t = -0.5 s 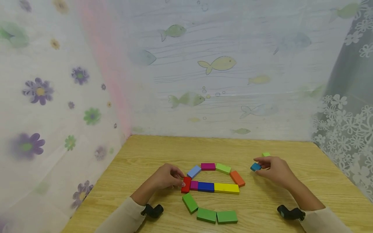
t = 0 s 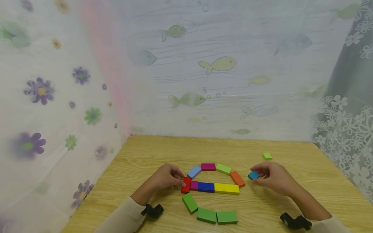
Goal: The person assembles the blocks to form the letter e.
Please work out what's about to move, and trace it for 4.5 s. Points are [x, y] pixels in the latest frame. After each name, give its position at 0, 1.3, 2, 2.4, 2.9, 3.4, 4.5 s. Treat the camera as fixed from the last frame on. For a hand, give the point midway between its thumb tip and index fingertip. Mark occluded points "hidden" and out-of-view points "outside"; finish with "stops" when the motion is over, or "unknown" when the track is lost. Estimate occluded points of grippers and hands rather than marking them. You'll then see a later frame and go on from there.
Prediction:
small teal-blue square block: [253, 175] [243, 209] [241, 212] stops
right hand: [249, 176] [240, 209] [238, 214] [238, 215] [238, 215] [237, 215] [240, 204]

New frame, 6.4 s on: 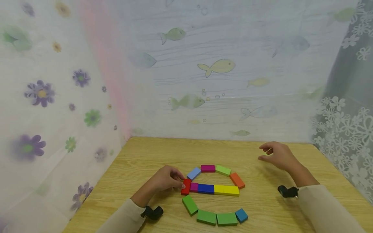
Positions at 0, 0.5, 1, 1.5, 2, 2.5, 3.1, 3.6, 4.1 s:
small lime-green square block: [267, 157] [267, 157] [267, 157] [267, 156] [267, 157] [268, 156] [266, 158] [266, 161] [262, 167]
right hand: [255, 153] [260, 153] [262, 155] [264, 157] [264, 157] [264, 156] [263, 159] [263, 162] [259, 167]

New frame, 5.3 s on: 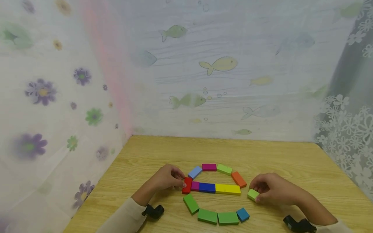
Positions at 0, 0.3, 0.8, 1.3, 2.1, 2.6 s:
small lime-green square block: [253, 195] [251, 202] [249, 207] stops
right hand: [249, 193] [248, 200] [248, 206] stops

